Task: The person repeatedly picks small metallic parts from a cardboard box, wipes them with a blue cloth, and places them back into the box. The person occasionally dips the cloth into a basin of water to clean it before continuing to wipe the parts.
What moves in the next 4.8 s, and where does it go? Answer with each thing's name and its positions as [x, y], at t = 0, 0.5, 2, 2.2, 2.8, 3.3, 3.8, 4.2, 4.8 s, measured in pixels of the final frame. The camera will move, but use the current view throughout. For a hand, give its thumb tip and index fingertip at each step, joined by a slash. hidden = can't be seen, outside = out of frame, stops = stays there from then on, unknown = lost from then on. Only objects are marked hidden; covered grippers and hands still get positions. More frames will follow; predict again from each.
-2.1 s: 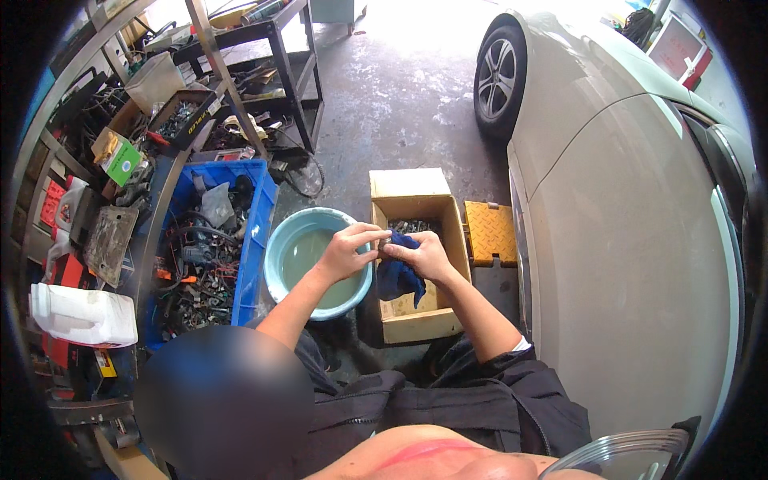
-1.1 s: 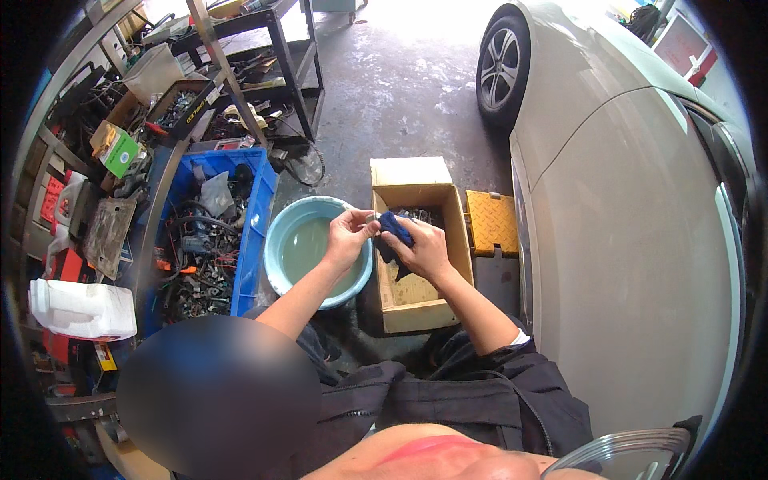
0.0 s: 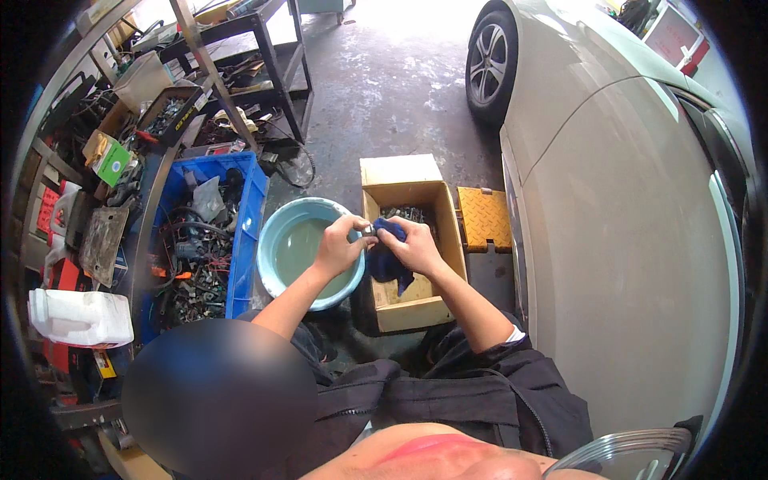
small silver metal part: [367, 230] [359, 213] [384, 257] [396, 272] [366, 217] [373, 218] stops
blue glove-shaped cloth: [390, 254] [391, 232] [403, 212] [405, 224] [409, 239] [400, 251] [407, 253] [396, 252] [400, 255]
left hand: [373, 238]/[364, 226] [363, 218]/[357, 211] [384, 270]/[382, 253] [396, 283]/[396, 266] [368, 224]/[363, 212] [376, 229]/[369, 214] stops
right hand: [381, 232]/[383, 227] [398, 216]/[402, 211] [431, 212]/[430, 205] [424, 202]/[418, 198] [403, 227]/[395, 209] [396, 218]/[397, 208] [391, 227]/[392, 214] [385, 232]/[385, 220] [388, 229]/[386, 223]

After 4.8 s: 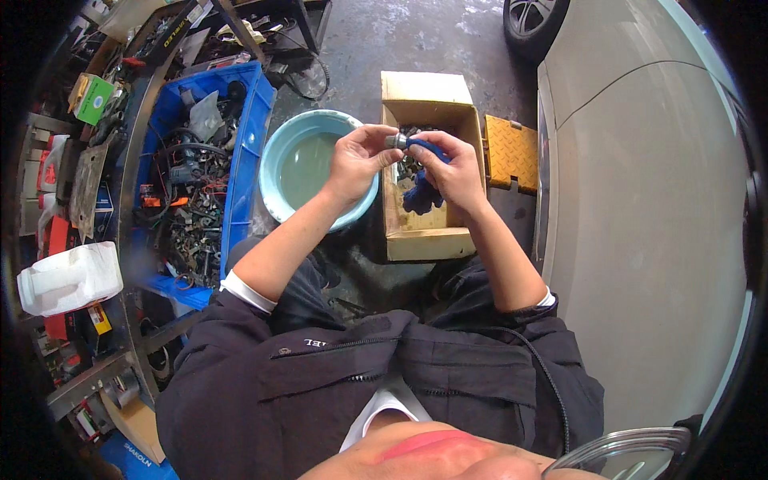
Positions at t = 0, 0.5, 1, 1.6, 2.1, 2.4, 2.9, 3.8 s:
small silver metal part: [396, 142] [399, 144] [399, 146] [404, 150] [405, 146] [403, 147] [406, 159] [405, 145]
blue glove-shaped cloth: [424, 182] [423, 179] [423, 191] [424, 189] [427, 179] [432, 172] [424, 198] [420, 175]
left hand: [400, 155]/[396, 133] [400, 159]/[396, 136] [399, 160]/[395, 141] [397, 161]/[398, 148] [400, 158]/[400, 142] [401, 159]/[402, 138] [395, 161]/[402, 156] [401, 154]/[402, 132]
right hand: [413, 151]/[410, 143] [414, 151]/[414, 142] [416, 156]/[414, 145] [412, 157]/[415, 147] [420, 154]/[414, 141] [420, 153]/[420, 137] [415, 161]/[414, 160] [418, 157]/[421, 142]

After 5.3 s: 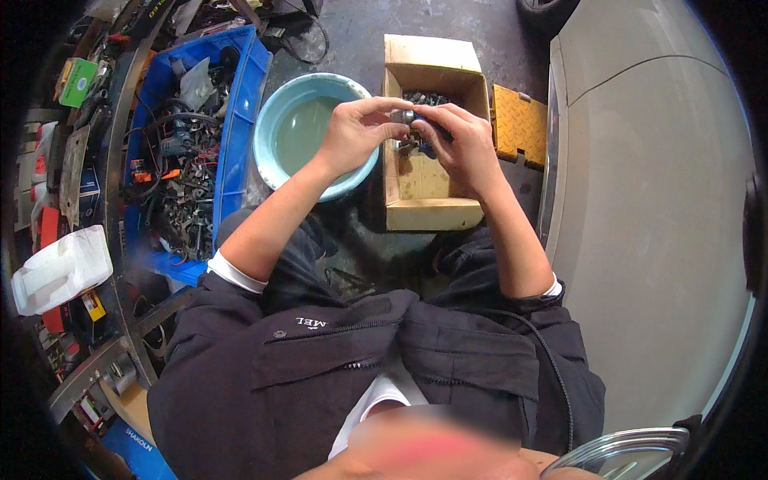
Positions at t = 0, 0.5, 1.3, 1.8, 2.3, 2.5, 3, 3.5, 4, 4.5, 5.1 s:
small silver metal part: [404, 116] [406, 122] [418, 133] [405, 124] [405, 119] [405, 119] [417, 136] [405, 119] [409, 116] [409, 132] [408, 124]
blue glove-shaped cloth: [432, 139] [419, 164] [416, 176] [431, 146] [421, 149] [417, 166] [428, 161] [421, 161] [422, 140] [419, 175] [425, 155]
left hand: [401, 130]/[407, 105] [406, 131]/[410, 108] [398, 136]/[415, 124] [402, 134]/[409, 109] [398, 117]/[406, 105] [401, 124]/[405, 109] [399, 140]/[410, 135] [401, 133]/[404, 109] [401, 127]/[405, 106] [390, 140]/[395, 143] [401, 123]/[408, 114]
right hand: [420, 126]/[418, 110] [424, 124]/[434, 100] [423, 127]/[436, 118] [418, 135]/[428, 117] [420, 132]/[421, 116] [420, 130]/[419, 117] [420, 140]/[429, 120] [421, 131]/[427, 115] [426, 126]/[424, 117] [419, 134]/[420, 134] [423, 133]/[425, 113]

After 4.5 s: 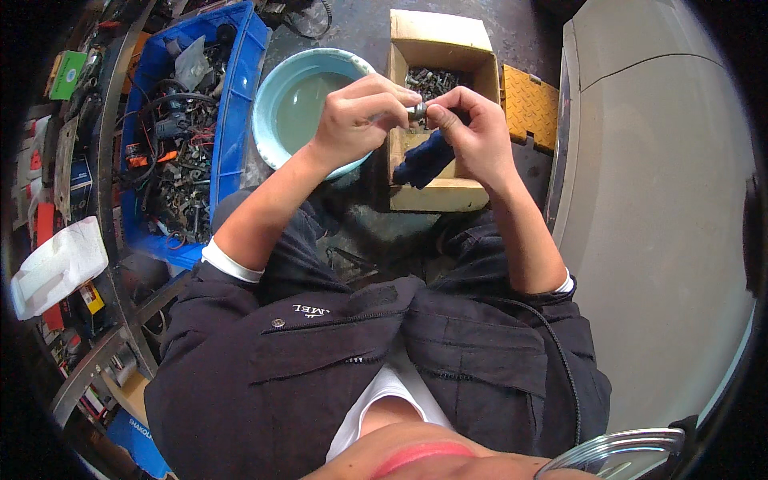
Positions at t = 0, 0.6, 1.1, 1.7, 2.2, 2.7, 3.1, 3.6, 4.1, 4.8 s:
blue glove-shaped cloth: [427, 156] [434, 135] [424, 130] [432, 162] [429, 113] [435, 178] [427, 118] [427, 149] [440, 106] [426, 171]
left hand: [397, 118]/[402, 121] [409, 100]/[416, 91] [410, 107]/[412, 93] [414, 109]/[416, 87] [412, 115]/[411, 90] [417, 123]/[420, 109] [407, 109]/[406, 87] [408, 123]/[409, 100] [407, 123]/[413, 99] [414, 121]/[418, 95]
right hand: [428, 112]/[430, 112] [432, 112]/[436, 90] [430, 114]/[429, 101] [425, 112]/[428, 109] [426, 109]/[433, 100] [432, 112]/[428, 122] [429, 115]/[432, 99] [430, 115]/[428, 95] [436, 120]/[435, 113] [430, 115]/[431, 113]

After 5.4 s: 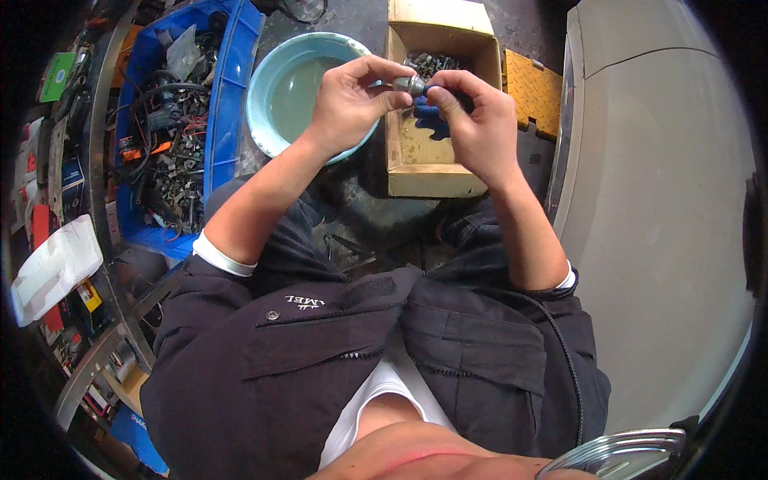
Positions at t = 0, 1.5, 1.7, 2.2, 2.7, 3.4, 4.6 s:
small silver metal part: [412, 85] [377, 85] [375, 82] [374, 88] [376, 91] hidden [411, 82]
blue glove-shaped cloth: [433, 114] [439, 119] [442, 109] [443, 111] [444, 109] [467, 108] [429, 129]
left hand: [409, 101]/[408, 71] [377, 57]/[405, 67] [400, 75]/[411, 81] [406, 91]/[401, 96] [406, 96]/[398, 100] [359, 202]/[368, 187] [410, 103]/[408, 67]
right hand: [433, 94]/[431, 84] [444, 88]/[448, 77] [443, 86]/[448, 77] [452, 82]/[453, 73] [451, 82]/[456, 70] [488, 64]/[492, 58] [437, 86]/[430, 73]

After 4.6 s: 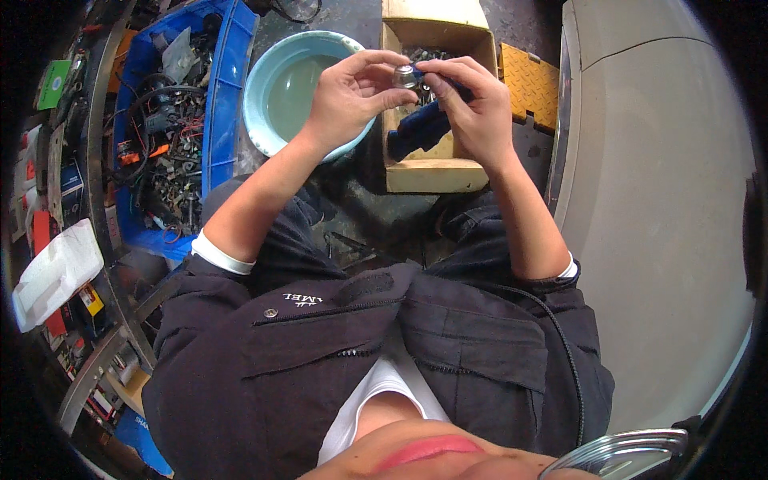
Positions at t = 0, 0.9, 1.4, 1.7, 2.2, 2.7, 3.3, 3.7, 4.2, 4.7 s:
blue glove-shaped cloth: [425, 124] [421, 121] [425, 98] [418, 105] [420, 117] [422, 109] [419, 120] [429, 107] [414, 111] [428, 107]
left hand: [405, 97]/[402, 62] [399, 94]/[397, 71] [393, 87]/[400, 64] [396, 92]/[395, 68] [391, 84]/[406, 82] [386, 76]/[406, 88] [393, 83]/[406, 82] [393, 75]/[401, 74] [398, 83]/[403, 69] [399, 91]/[399, 63]
right hand: [431, 80]/[424, 68] [410, 96]/[408, 74] [430, 86]/[436, 46] [416, 91]/[414, 72] [416, 100]/[409, 72] [430, 85]/[422, 70] [418, 99]/[419, 96] [425, 83]/[422, 57] [418, 86]/[419, 75] [424, 83]/[423, 69]

